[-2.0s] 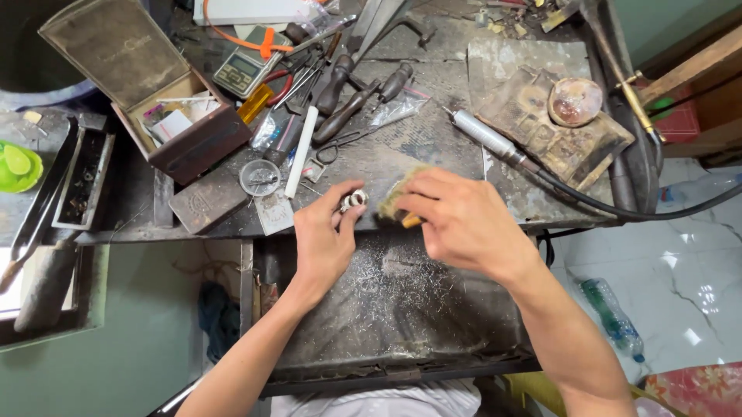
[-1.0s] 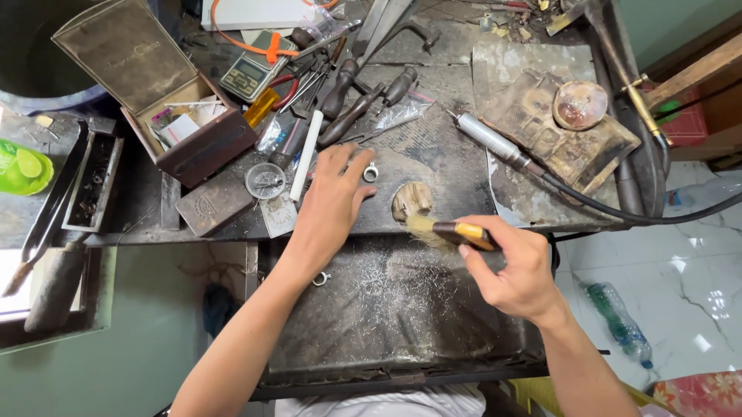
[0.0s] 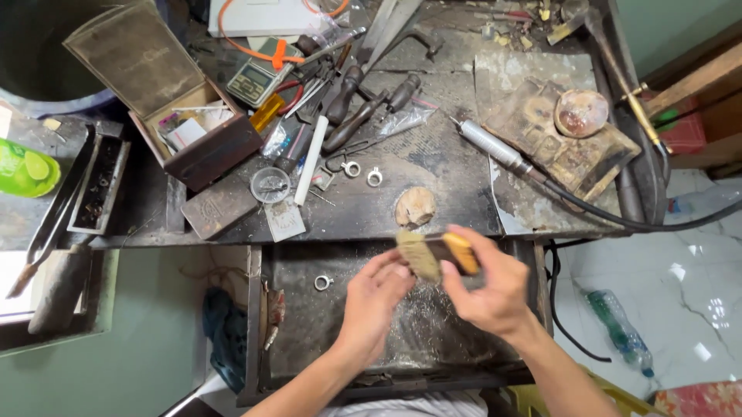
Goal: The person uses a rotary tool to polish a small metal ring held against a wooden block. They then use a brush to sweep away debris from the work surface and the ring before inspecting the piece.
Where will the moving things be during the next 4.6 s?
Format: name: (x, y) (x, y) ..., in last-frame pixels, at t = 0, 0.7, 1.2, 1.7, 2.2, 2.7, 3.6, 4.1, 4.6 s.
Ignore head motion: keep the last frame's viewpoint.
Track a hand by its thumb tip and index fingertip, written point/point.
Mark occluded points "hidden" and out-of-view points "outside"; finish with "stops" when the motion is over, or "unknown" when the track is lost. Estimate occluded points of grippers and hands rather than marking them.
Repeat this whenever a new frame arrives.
yellow-handled bristle brush: (438, 254) (427, 269) (473, 111) (449, 81) (440, 74) stops
silver rotary tool handpiece: (494, 146) (494, 146) (494, 146) (494, 146) (488, 146) (483, 146) (416, 264) (401, 249) (404, 249)
thin metal rotary bit: (452, 119) (452, 119) hidden hidden hidden hidden (384, 257) (379, 247) (374, 237)
left hand: (410, 271)/(407, 250) (386, 226)/(396, 211) (403, 271)/(410, 243) (398, 273)/(418, 257) (393, 272)/(414, 252) (405, 275)/(414, 252) (412, 271)/(415, 248) (402, 252)/(394, 260) (402, 257)/(393, 222)
right hand: (447, 265)/(455, 232) (444, 279)/(452, 234) (478, 101)/(504, 83) (436, 115)/(440, 108) (469, 113)/(463, 110) (453, 114)/(455, 118) (460, 233)/(460, 215) (449, 233)/(447, 218) (459, 218)/(455, 208)

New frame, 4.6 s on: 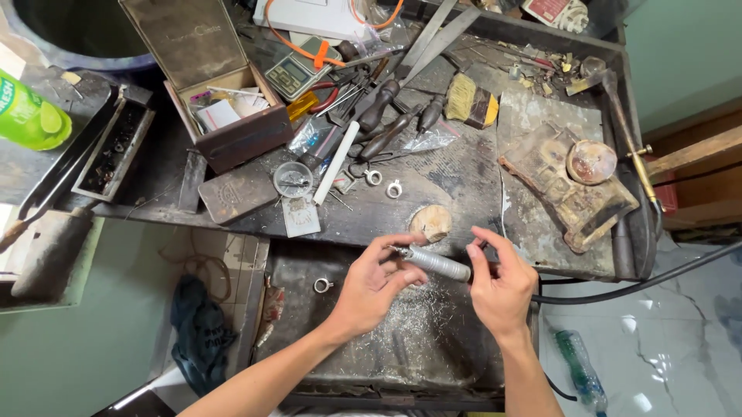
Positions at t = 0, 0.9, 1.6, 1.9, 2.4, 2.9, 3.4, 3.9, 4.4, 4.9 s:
silver rotary tool handpiece: (441, 265) (453, 272) (454, 262) (451, 262) (445, 258) (450, 266) (462, 270) (466, 272) (471, 271) (475, 271)
thin metal rotary bit: (395, 249) (409, 260) (401, 249) (401, 249) (393, 245) hidden hidden hidden hidden hidden
thin metal rotary bit: (341, 200) (341, 200) (341, 200) (341, 200) (341, 200) (341, 200) (341, 200) (341, 200) (341, 200) (381, 229)
left hand: (419, 272)/(413, 236) (419, 270)/(409, 269) (410, 248)/(411, 247) (410, 246)/(411, 245) (400, 242)/(404, 244) (417, 257)/(421, 261) (407, 260)/(413, 263) (382, 240)/(393, 233) (326, 178)/(334, 174) (351, 205)/(345, 204)
right hand: (475, 243)/(474, 232) (425, 274)/(431, 271) (447, 242)/(428, 239) (440, 249)/(420, 246) (448, 255)/(415, 256) (435, 272)/(432, 260) (438, 271)/(435, 264) (438, 274)/(436, 265) (442, 272)/(441, 265) (443, 269)/(442, 262)

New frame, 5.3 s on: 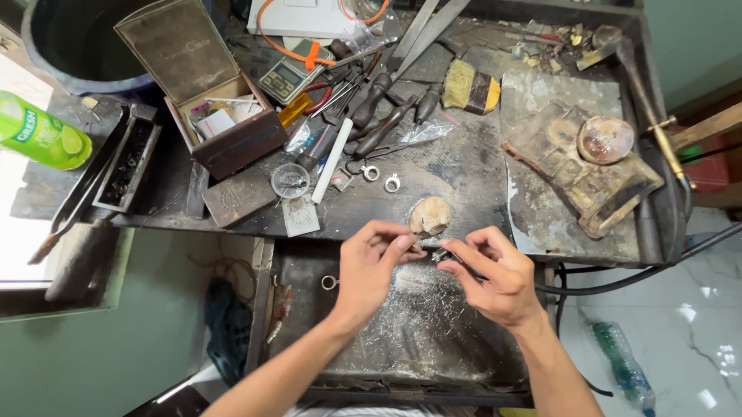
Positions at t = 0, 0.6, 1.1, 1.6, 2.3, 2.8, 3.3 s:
thin metal rotary bit: (412, 248) (422, 258) (424, 265) (427, 264) (418, 258) stops
left hand: (409, 239)/(410, 231) (407, 259)/(409, 267) (414, 264)/(416, 268) (415, 265)/(417, 269) (403, 256)/(398, 263) stops
right hand: (445, 258)/(444, 247) (468, 271)/(472, 266) (447, 274)/(450, 262) (442, 274)/(439, 258) (441, 270)/(437, 254) (424, 289)/(444, 251) (432, 285)/(434, 268)

